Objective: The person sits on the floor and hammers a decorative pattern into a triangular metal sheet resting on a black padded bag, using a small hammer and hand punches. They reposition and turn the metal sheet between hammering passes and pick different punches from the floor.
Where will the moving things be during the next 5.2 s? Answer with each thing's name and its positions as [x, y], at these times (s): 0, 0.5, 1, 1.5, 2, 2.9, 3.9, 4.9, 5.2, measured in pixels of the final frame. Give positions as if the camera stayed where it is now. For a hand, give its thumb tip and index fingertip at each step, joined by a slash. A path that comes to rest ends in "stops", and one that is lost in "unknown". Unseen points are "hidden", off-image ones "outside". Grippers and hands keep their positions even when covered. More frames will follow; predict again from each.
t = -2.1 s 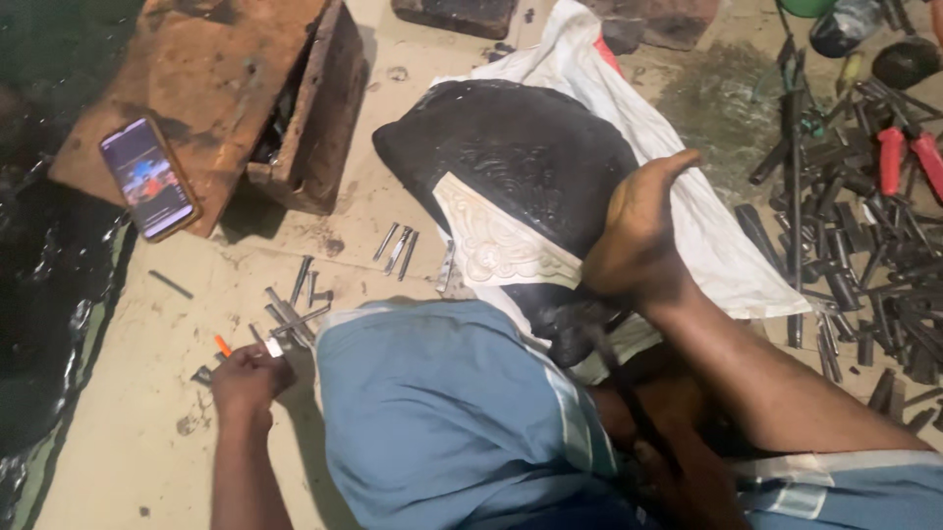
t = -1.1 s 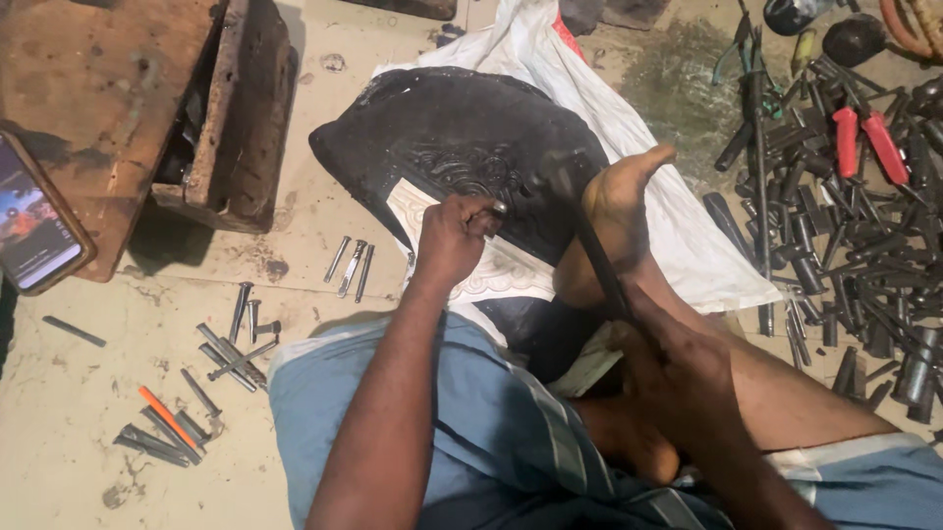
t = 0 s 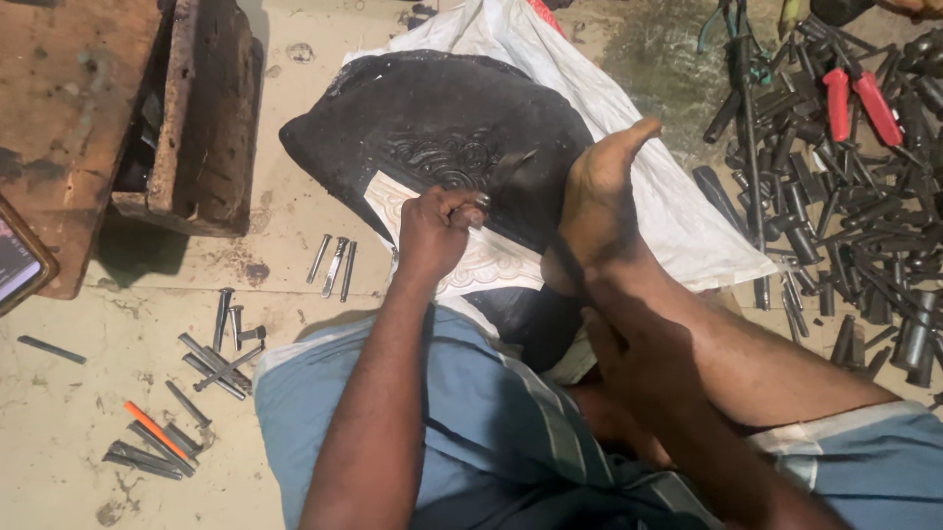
small hammer: [563, 250] [569, 258] [585, 235] [563, 265] [562, 258] [592, 286] [627, 348] [530, 343] [548, 327]
flat steel punch: [479, 203] [485, 206] [487, 209] [496, 216] [504, 225] [531, 242] [504, 208] hidden hidden
left hand: [479, 210]/[476, 196] [481, 211]/[484, 201] [483, 213]/[486, 203] [494, 221]/[493, 211] [499, 228]/[504, 225] [533, 250]/[537, 241] [499, 223]/[496, 209] [457, 254]/[424, 241] [447, 237]/[418, 235]
right hand: [589, 321]/[594, 285] [588, 326]/[591, 286] [610, 331]/[623, 289] [590, 345]/[596, 306] [603, 351]/[612, 313] [628, 380]/[641, 343] [603, 299]/[602, 253] [552, 173]/[577, 139] [536, 180]/[602, 122]

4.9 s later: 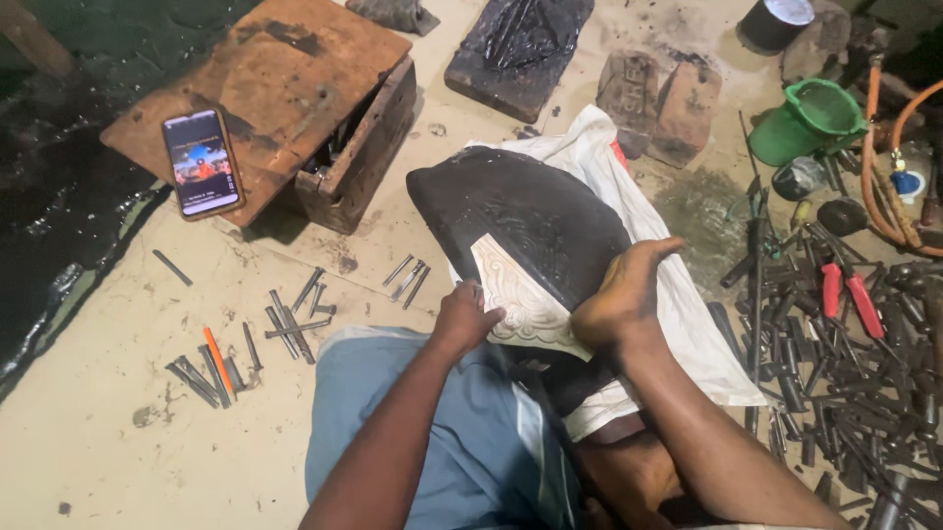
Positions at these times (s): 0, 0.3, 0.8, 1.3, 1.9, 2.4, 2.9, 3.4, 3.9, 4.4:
small hammer: [542, 405] [564, 391] [606, 364] [570, 243] [531, 255] [533, 261] [546, 271] [559, 284] [575, 298] [586, 310]
flat steel punch: hidden hidden [493, 217] [489, 223] [493, 224] [499, 231] [507, 240] [523, 250] [535, 261] [549, 270]
left hand: [503, 312]/[479, 294] [499, 296]/[475, 288] [494, 227]/[493, 213] [491, 230]/[495, 219] [491, 225]/[499, 220] [499, 236]/[503, 225] [513, 247]/[512, 238] [519, 251]/[522, 249] [532, 262]/[532, 257] [544, 274]/[545, 269]
right hand: [600, 270]/[623, 254] [586, 272]/[646, 247] [582, 289]/[623, 256] [602, 321]/[607, 287] [566, 313]/[568, 282] [565, 323]/[567, 293] [570, 344]/[575, 316] [582, 358]/[589, 335] [592, 373]/[602, 345] [604, 387]/[612, 361]

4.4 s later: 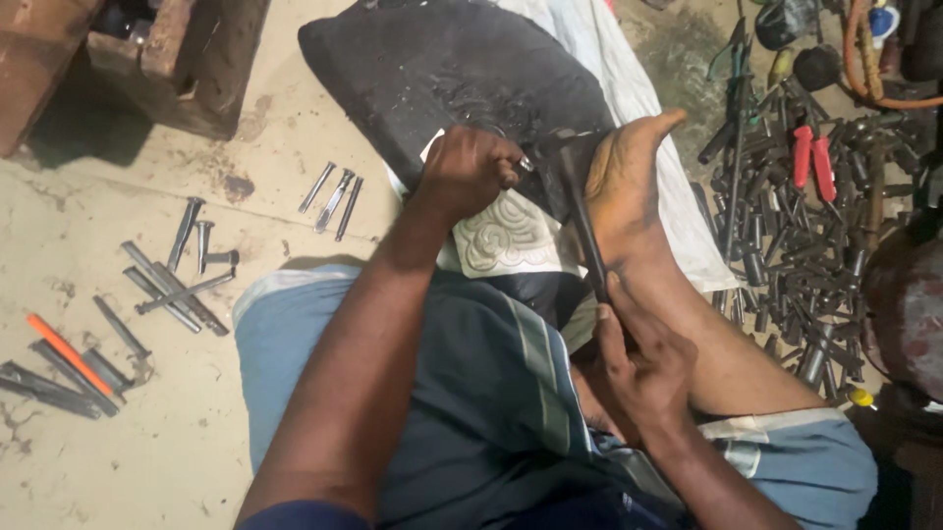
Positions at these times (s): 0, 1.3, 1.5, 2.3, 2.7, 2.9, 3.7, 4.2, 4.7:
small hammer: [582, 218] [609, 242] [607, 239] [605, 392] [593, 398] [578, 395] outside stops
triangular embossed metal sheet: [501, 228] [501, 228] [501, 228] [501, 228] [501, 228] [499, 220] [767, 387] [900, 446] [863, 461]
flat steel punch: [523, 163] [547, 179] [548, 177] [424, 114] [406, 203] [383, 221] stops
left hand: [513, 167]/[515, 159] [524, 171]/[530, 169] [524, 172]/[532, 170] [417, 143]/[402, 127] [417, 207]/[384, 184] [449, 227]/[423, 204] [697, 333]/[696, 204] [552, 407]/[554, 349] [524, 399]/[532, 345]
right hand: [609, 310]/[617, 279] [628, 329]/[642, 300] [631, 326]/[643, 300] [620, 373]/[617, 348] [618, 164]/[650, 108] [620, 155]/[639, 103] [744, 344]/[711, 325] [762, 327]/[726, 310] [744, 328]/[697, 336]

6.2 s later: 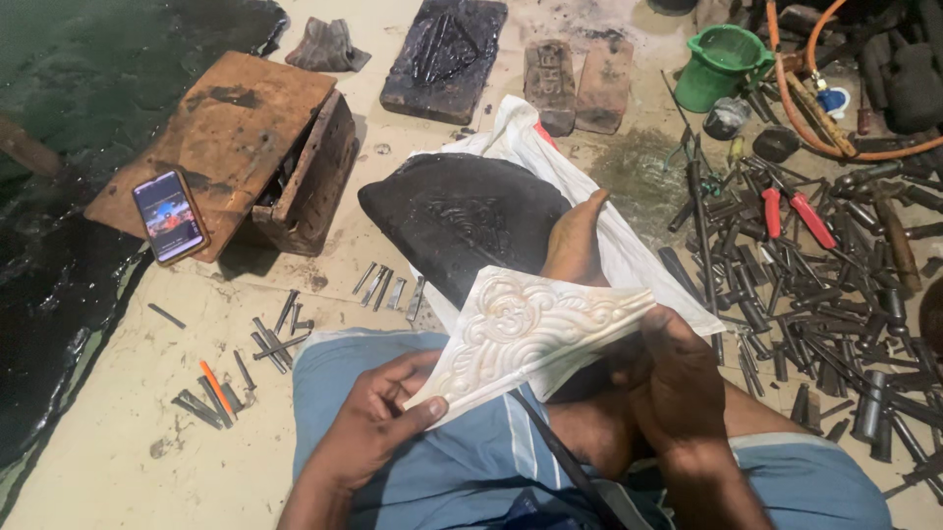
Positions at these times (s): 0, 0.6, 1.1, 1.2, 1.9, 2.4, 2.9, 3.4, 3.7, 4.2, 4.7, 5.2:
triangular embossed metal sheet: [530, 327] [527, 352] [525, 359] [523, 358] [514, 359] [504, 363] [492, 369] [499, 370] [497, 372] [498, 373] [497, 374] [498, 382]
left hand: [442, 408]/[451, 364] [463, 405]/[479, 359] [470, 415]/[485, 363] [469, 416]/[483, 364] [458, 417]/[471, 363] [456, 420]/[470, 355] [448, 430]/[464, 366] [450, 432]/[468, 367] [449, 437]/[472, 373] [450, 446]/[473, 375] [443, 444]/[469, 374] [451, 461]/[476, 386]
right hand: [657, 316]/[630, 318] [655, 322]/[580, 309] [641, 327]/[569, 321] [636, 325]/[568, 322] [623, 325]/[571, 323] [606, 328]/[557, 329] stops

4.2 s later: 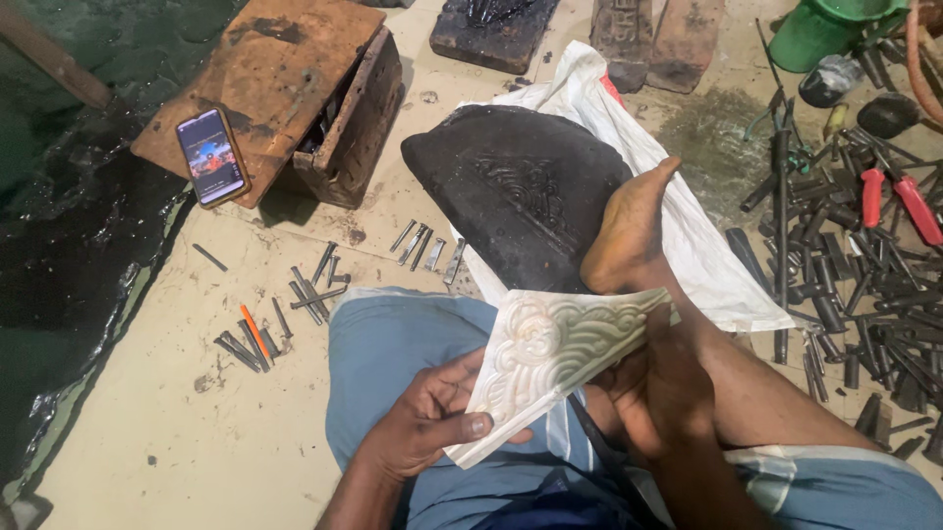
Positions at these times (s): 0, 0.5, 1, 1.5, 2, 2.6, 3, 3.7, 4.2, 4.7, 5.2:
triangular embossed metal sheet: [548, 355] [548, 355] [549, 366] [549, 356] [554, 356] [544, 413] [623, 318] [524, 178] [528, 190] [535, 204] [521, 189]
left hand: [487, 423]/[515, 350] [480, 421]/[511, 349] [487, 440]/[519, 362] [484, 418]/[508, 357] [495, 392]/[505, 341] [474, 416]/[497, 384] [580, 357]/[596, 323] [507, 222]/[476, 173] [496, 199]/[486, 160] [513, 203]/[485, 158] [489, 197]/[442, 151]
right hand: [664, 307]/[619, 307] [669, 312]/[621, 308] [661, 311]/[614, 308] [671, 319]/[630, 313] [671, 329]/[613, 326] [657, 435]/[641, 427] [609, 341]/[620, 287] [531, 235]/[535, 190] [566, 255]/[546, 221] [564, 240]/[551, 185] [558, 221]/[577, 163]

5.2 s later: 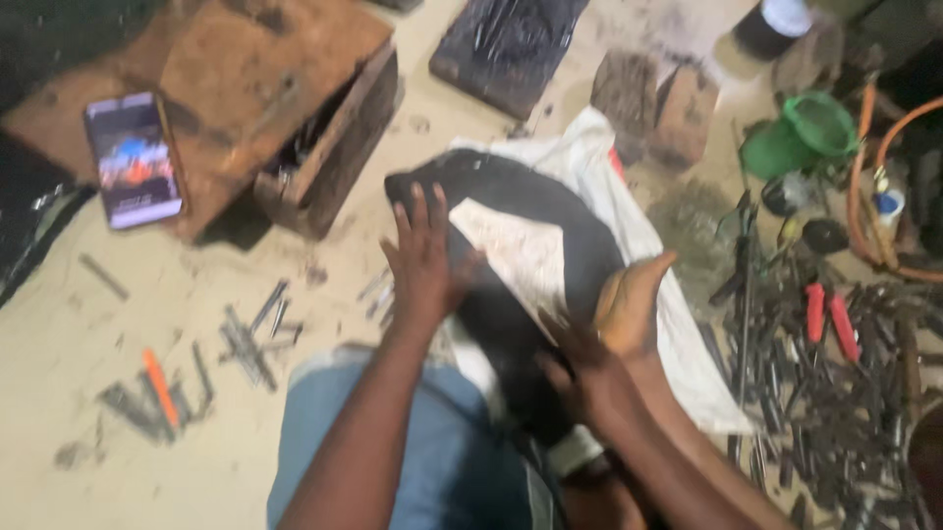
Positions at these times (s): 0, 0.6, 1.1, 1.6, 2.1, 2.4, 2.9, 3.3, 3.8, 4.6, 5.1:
small hammer: [531, 462] [531, 462] [531, 462] [531, 462] [483, 525] outside outside hidden hidden hidden hidden
black padded bag: [513, 268] [513, 268] [513, 268] [513, 268] [513, 268] [513, 268] [513, 268] [522, 279] [516, 285] [549, 266] [553, 272]
white woven sack: [634, 228] [634, 228] [634, 228] [634, 228] [634, 228] [634, 228] [634, 228] [668, 325] [667, 327] [679, 196] [671, 200]
bunch of thin steel punches: [379, 296] [382, 280] [381, 277] [302, 298] [301, 322] [302, 318] [315, 316] [315, 316] [315, 316] [315, 316] hidden
left hand: [483, 259]/[438, 199] [442, 325]/[425, 276] [431, 313]/[423, 280] [368, 295]/[344, 279] [364, 283]/[336, 253] [369, 275]/[371, 262] [389, 273]/[392, 269] [419, 237]/[401, 204] [427, 195]/[402, 185] [449, 331]/[444, 374] [453, 200]/[437, 187]
right hand: [561, 308]/[590, 249] [650, 267]/[610, 244] [656, 260]/[607, 268] [664, 262]/[610, 242] [663, 260]/[626, 239] [628, 277]/[591, 258] [579, 437]/[601, 400] [502, 405]/[570, 343] [517, 419]/[575, 339] [486, 334]/[576, 325] [486, 343]/[587, 320]

